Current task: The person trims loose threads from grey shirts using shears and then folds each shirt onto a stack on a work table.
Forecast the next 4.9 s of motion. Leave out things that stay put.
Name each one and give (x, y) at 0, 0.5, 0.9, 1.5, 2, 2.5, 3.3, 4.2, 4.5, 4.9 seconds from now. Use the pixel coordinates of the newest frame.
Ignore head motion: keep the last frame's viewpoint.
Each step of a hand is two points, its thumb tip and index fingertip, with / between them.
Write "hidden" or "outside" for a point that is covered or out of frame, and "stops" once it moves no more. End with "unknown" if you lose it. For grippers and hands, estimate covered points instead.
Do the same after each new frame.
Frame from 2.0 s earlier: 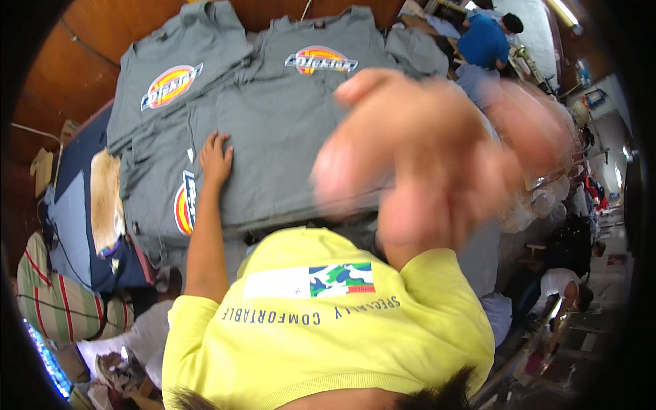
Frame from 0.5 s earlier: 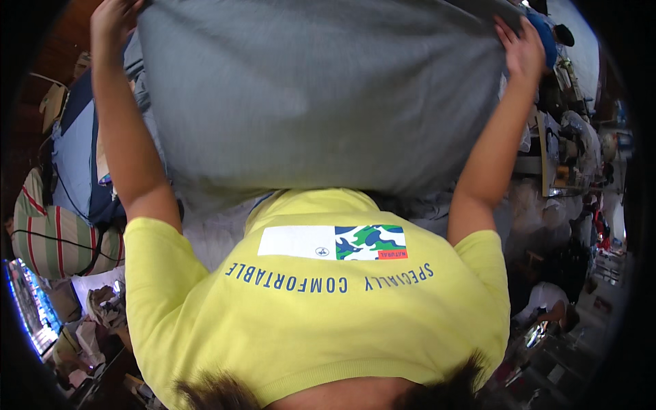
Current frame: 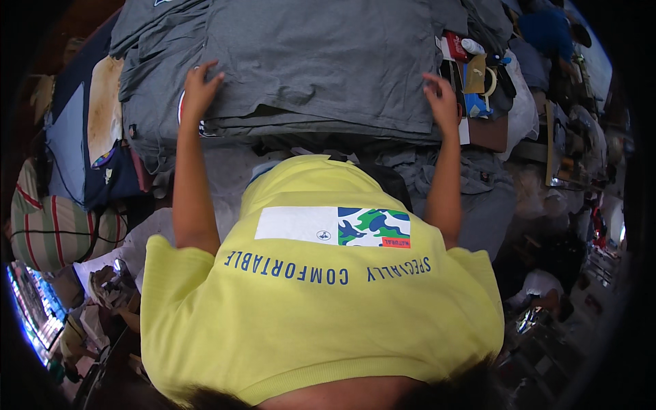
grey T-shirt: (320, 51) (321, 60) (317, 63) (310, 66) (318, 65) (324, 64) (320, 38) (322, 32) stops
black-handled shears: (451, 84) (451, 84) (451, 84) (451, 84) (451, 84) (451, 84) (456, 87) (407, 104) (383, 107) (377, 106)
left hand: (222, 75)/(214, 63) (202, 110)/(195, 111) (194, 114)/(191, 113) (176, 112)/(176, 113) (186, 109)/(191, 115) (193, 105)/(194, 114) (260, 70)/(265, 72) (340, 95)/(334, 94) (345, 95)/(336, 90) (344, 94)/(338, 85)
right hand: (425, 89)/(425, 76) (431, 125)/(436, 118) (425, 126)/(434, 118) (426, 125)/(435, 118) (434, 121)/(434, 120) (433, 121)/(432, 120) (450, 105)/(457, 100) (407, 117)/(408, 91) (379, 135)/(387, 109) (373, 141)/(386, 112)

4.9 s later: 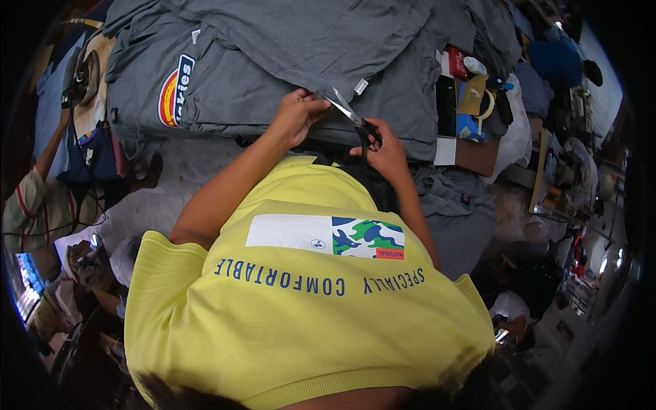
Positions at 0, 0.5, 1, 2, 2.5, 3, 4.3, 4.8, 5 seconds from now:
grey T-shirt: (320, 33) (320, 37) (320, 36) (320, 34) (320, 31) (317, 28) (311, 19) stops
black-handled shears: (358, 120) (356, 124) (352, 117) (346, 108) (347, 106) (345, 105) (323, 81) (319, 76) (316, 72)
left hand: (327, 101)/(324, 90) (322, 103)/(319, 97) (322, 102)/(320, 94) (312, 90)/(311, 81) (305, 84)/(306, 75) (300, 75)/(301, 68) (288, 68)/(288, 60) (280, 62)/(281, 54) (281, 59)/(281, 51)
right hand: (351, 152)/(369, 124) (364, 151)/(366, 127) (351, 143)/(360, 115) (342, 137)/(357, 111) (346, 130)/(358, 108) (343, 131)/(356, 109) (324, 109)/(336, 83) (326, 102)/(335, 81) (322, 97)/(330, 75)

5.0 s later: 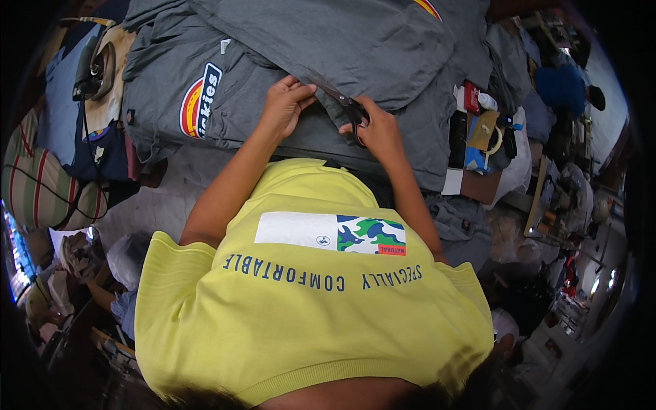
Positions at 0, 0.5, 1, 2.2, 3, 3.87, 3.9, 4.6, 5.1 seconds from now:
grey T-shirt: (343, 41) (342, 40) (340, 38) (336, 42) (348, 41) (349, 83) (352, 83) (345, 82) (335, 80)
black-handled shears: (346, 102) (340, 96) (335, 88) (458, 129) hidden (457, 159) stops
left hand: (312, 85)/(313, 76) (307, 81)/(306, 72) (309, 81)/(308, 71) (304, 78)/(304, 76) (346, 101)/(345, 69) (281, 112)/(280, 94) (282, 119)/(282, 97) (323, 110)/(327, 94) (374, 135)/(373, 121)
right hand: (349, 126)/(357, 105) (339, 122)/(351, 98) (339, 113)/(349, 88) (450, 146)/(463, 133) (455, 143)/(457, 116) (424, 132)/(431, 118) (421, 134)/(430, 119) (452, 129)/(450, 123) (456, 116)/(463, 112)

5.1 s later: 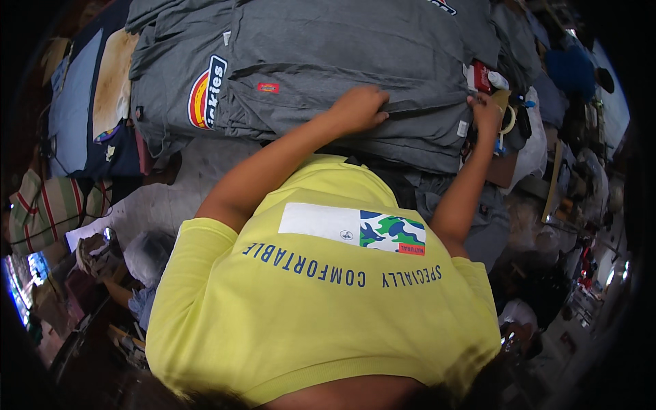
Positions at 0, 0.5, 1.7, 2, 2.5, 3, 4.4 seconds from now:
grey T-shirt: (343, 64) (366, 59) (362, 61) (361, 62) (360, 63) (360, 63) (361, 58)
black-handled shears: (471, 140) (471, 140) (394, 130) (392, 128) (390, 132) (389, 123) (387, 111)
left hand: (385, 116)/(384, 102) (357, 126)/(352, 128) (362, 100)/(361, 100) (361, 103)/(362, 101) (362, 100)/(362, 99) (357, 98)/(358, 87) (354, 89)/(351, 75)
right hand: (468, 97)/(475, 93) (421, 59)/(421, 50) (380, 157)/(404, 132) (376, 157)/(399, 129) (381, 158)/(398, 135) (371, 152)/(395, 122) (370, 139)/(393, 112)

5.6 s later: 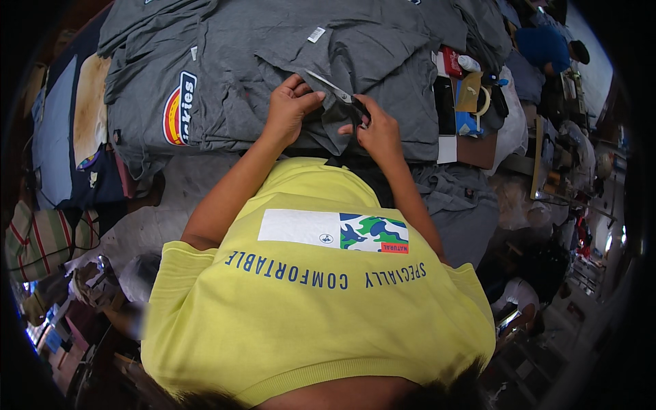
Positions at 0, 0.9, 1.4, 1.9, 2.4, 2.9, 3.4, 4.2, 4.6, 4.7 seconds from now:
grey T-shirt: (320, 56) (318, 58) (323, 61) (329, 65) (327, 54) (333, 35) (332, 100) (334, 150) (329, 88) (332, 103)
black-handled shears: (351, 100) (385, 106) (413, 109) (443, 102) (450, 125) stops
left hand: (321, 95)/(318, 76) (291, 71)/(295, 67) (317, 87)/(305, 56) (367, 182)/(402, 173) (356, 105)/(349, 101) (378, 107)/(376, 92) (285, 93)/(279, 66) (245, 119)/(240, 70) (230, 29)/(257, 24) (232, 52)/(263, 41)
right hand: (343, 127)/(359, 101) (366, 118)/(385, 104) (399, 121)/(416, 110) (443, 124)/(449, 113) (343, 165)/(333, 142) (359, 37)/(360, 24) (339, 143)/(335, 122) (385, 160)/(368, 144) (455, 58)/(432, 56) (472, 62)/(452, 56)

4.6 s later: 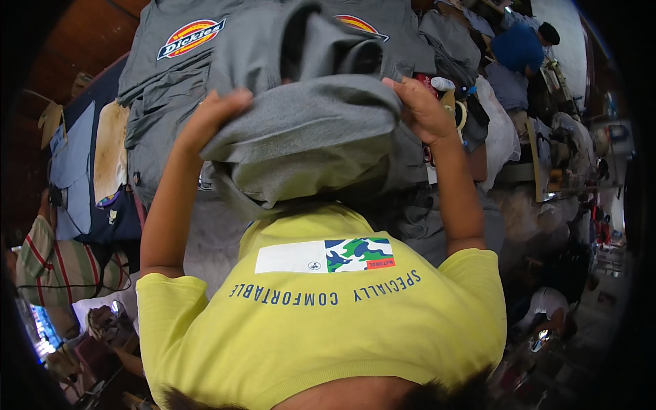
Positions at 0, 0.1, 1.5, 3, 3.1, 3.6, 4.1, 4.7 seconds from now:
grey T-shirt: (305, 123) (307, 133) (297, 112) hidden hidden (311, 98) (306, 110) (300, 126)
left hand: (228, 85)/(248, 80) (230, 100)/(252, 92) (197, 175)/(191, 167) unknown
right hand: (402, 77)/(385, 81) (416, 75)/(401, 76) (398, 132)/(395, 121) unknown

